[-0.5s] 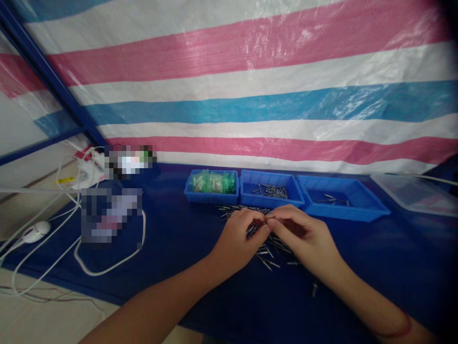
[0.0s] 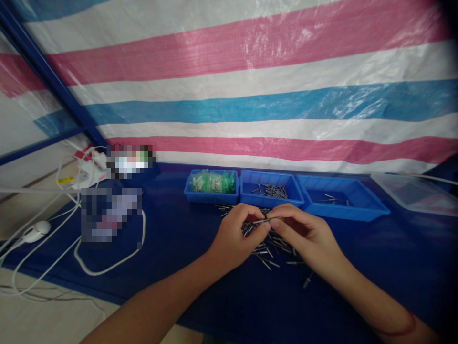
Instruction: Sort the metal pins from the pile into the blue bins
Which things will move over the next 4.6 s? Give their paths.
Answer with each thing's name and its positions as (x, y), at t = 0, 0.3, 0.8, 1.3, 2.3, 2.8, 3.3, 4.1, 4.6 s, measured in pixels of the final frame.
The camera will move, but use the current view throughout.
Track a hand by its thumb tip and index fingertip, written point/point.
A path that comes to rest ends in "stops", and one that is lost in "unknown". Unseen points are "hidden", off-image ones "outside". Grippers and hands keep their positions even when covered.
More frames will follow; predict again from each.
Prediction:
metal pin: (262, 221) (262, 219) (333, 179) hidden hidden hidden hidden hidden hidden
metal pin: hidden hidden hidden hidden (267, 213) (270, 217) (271, 221) hidden hidden
left hand: (266, 225)/(263, 224) (268, 222)/(262, 222) (297, 290)/(303, 264) (283, 263)/(280, 263) (261, 218)/(267, 214) (272, 228)/(273, 230) (276, 230)/(271, 230) unknown
right hand: (272, 224)/(269, 220) (269, 224)/(267, 226) (345, 181)/(346, 184) (317, 191)/(316, 187) (273, 222)/(271, 223) (275, 224)/(272, 223) (279, 226)/(274, 224) (348, 179)/(353, 171) (304, 236)/(285, 236)

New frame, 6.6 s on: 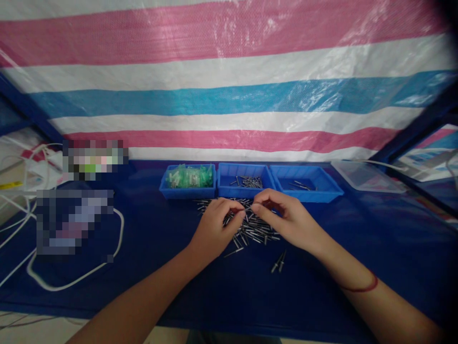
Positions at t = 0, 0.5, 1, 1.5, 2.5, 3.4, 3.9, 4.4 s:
metal pin: (282, 262) (282, 262) (263, 232) (246, 205) (243, 207) hidden hidden hidden
left hand: (242, 214)/(243, 212) (294, 298)/(297, 283) (259, 252)/(264, 249) (243, 214)/(246, 203) (243, 211)/(242, 213) (261, 247)/(263, 245) (256, 233)/(261, 233) (242, 212)/(246, 208)
right hand: (255, 207)/(254, 210) (297, 173)/(299, 166) (274, 189)/(272, 185) (253, 208)/(250, 206) (248, 213)/(244, 215) (289, 180)/(284, 181) (270, 191)/(265, 194) (247, 209)/(248, 210)

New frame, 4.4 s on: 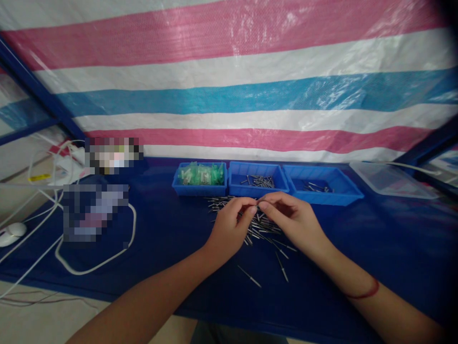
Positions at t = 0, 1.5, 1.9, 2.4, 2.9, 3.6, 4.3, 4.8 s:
metal pin: (257, 203) (302, 174) hidden hidden hidden hidden hidden hidden
metal pin: (282, 267) (282, 267) (282, 267) (268, 232) (257, 204) (261, 206) (282, 185) hidden
left hand: (255, 209)/(258, 206) (265, 224)/(269, 223) (286, 265)/(288, 263) (272, 247)/(271, 241) (255, 206)/(255, 204) (262, 215)/(261, 215) (261, 217)/(261, 203) (269, 247)/(268, 242)
right hand: (260, 207)/(261, 208) (314, 178)/(313, 181) (289, 185)/(292, 192) (270, 198)/(275, 211) (259, 217)/(258, 215) (264, 210)/(265, 213) (291, 189)/(288, 193) (305, 180)/(306, 183)

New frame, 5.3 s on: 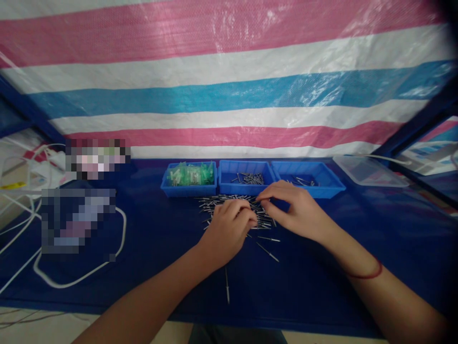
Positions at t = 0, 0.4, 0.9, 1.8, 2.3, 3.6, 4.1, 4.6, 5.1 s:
metal pin: hidden (245, 208) (246, 205) (285, 171) hidden hidden hidden hidden hidden
metal pin: (228, 286) (228, 286) (228, 286) (228, 286) (228, 286) (251, 212) (252, 197) (253, 199) (252, 203)
left hand: (254, 223)/(254, 226) (243, 207)/(247, 212) (246, 210)/(247, 211) (245, 213)/(246, 208) (227, 285)/(249, 281) (249, 222)/(251, 207) (251, 204)/(248, 205) (256, 207)/(258, 205) (258, 212)/(252, 209)
right hand: (265, 204)/(258, 205) (244, 221)/(244, 224) (245, 217)/(242, 220) (293, 173)/(290, 174) (300, 171)/(297, 173) (253, 224)/(245, 221) (256, 202)/(252, 204) (257, 203)/(256, 203) (260, 203)/(256, 203)

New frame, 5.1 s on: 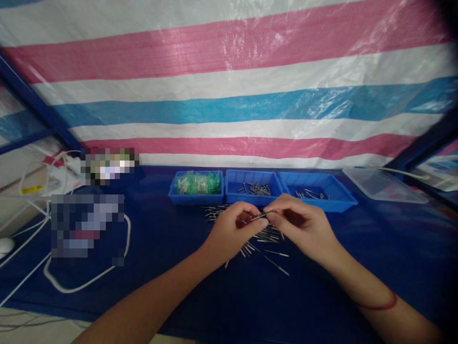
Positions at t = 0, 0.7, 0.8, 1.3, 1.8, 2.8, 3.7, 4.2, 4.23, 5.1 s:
metal pin: (278, 266) (278, 266) (278, 266) (278, 266) (263, 221) (265, 209) hidden hidden hidden hidden
metal pin: (277, 253) (277, 253) (277, 253) (277, 253) (277, 253) (277, 253) (277, 253) (255, 220) (255, 220) (258, 212)
left hand: (267, 224)/(260, 221) (255, 223)/(261, 224) (257, 238)/(263, 238) (282, 264)/(279, 258) (259, 224)/(265, 225) (256, 214)/(257, 211) (272, 254)/(267, 251) (253, 217)/(255, 219) (253, 217)/(256, 219) (254, 213)/(257, 212)
right hand: (270, 215)/(265, 215) (316, 180)/(317, 182) (311, 182)/(312, 179) (285, 198)/(281, 200) (267, 227)/(256, 226) (267, 214)/(266, 210) (303, 187)/(300, 180) (259, 225)/(250, 223) (259, 225)/(250, 223) (262, 220)/(258, 220)

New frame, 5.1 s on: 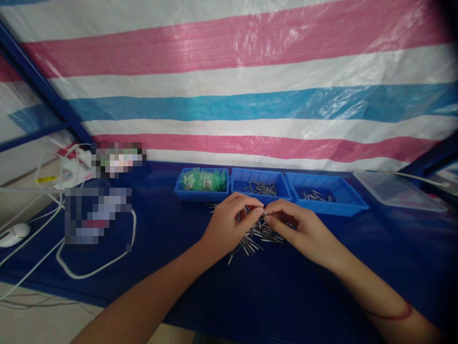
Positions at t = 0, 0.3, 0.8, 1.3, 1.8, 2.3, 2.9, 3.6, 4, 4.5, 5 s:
metal pin: (263, 210) (268, 209) (274, 201) hidden hidden hidden hidden hidden hidden hidden hidden
metal pin: hidden hidden hidden hidden hidden (259, 215) (260, 214) (268, 212) hidden hidden hidden
left hand: (260, 211)/(263, 211) (259, 211)/(261, 211) (261, 216)/(263, 207) (269, 243)/(274, 237) (267, 237)/(265, 238) (256, 213)/(257, 216) (259, 212)/(260, 214) (262, 219)/(263, 217) (264, 238)/(261, 229) (264, 232)/(261, 232) (263, 218)/(264, 218)
right hand: (267, 219)/(263, 219) (274, 213)/(271, 211) (286, 203)/(282, 204) (312, 185)/(314, 176) (280, 205)/(275, 202) (267, 222)/(263, 221) (263, 222)/(255, 218) (277, 209)/(278, 217) (337, 183)/(338, 188) (303, 194)/(299, 192) (267, 216)/(265, 217)

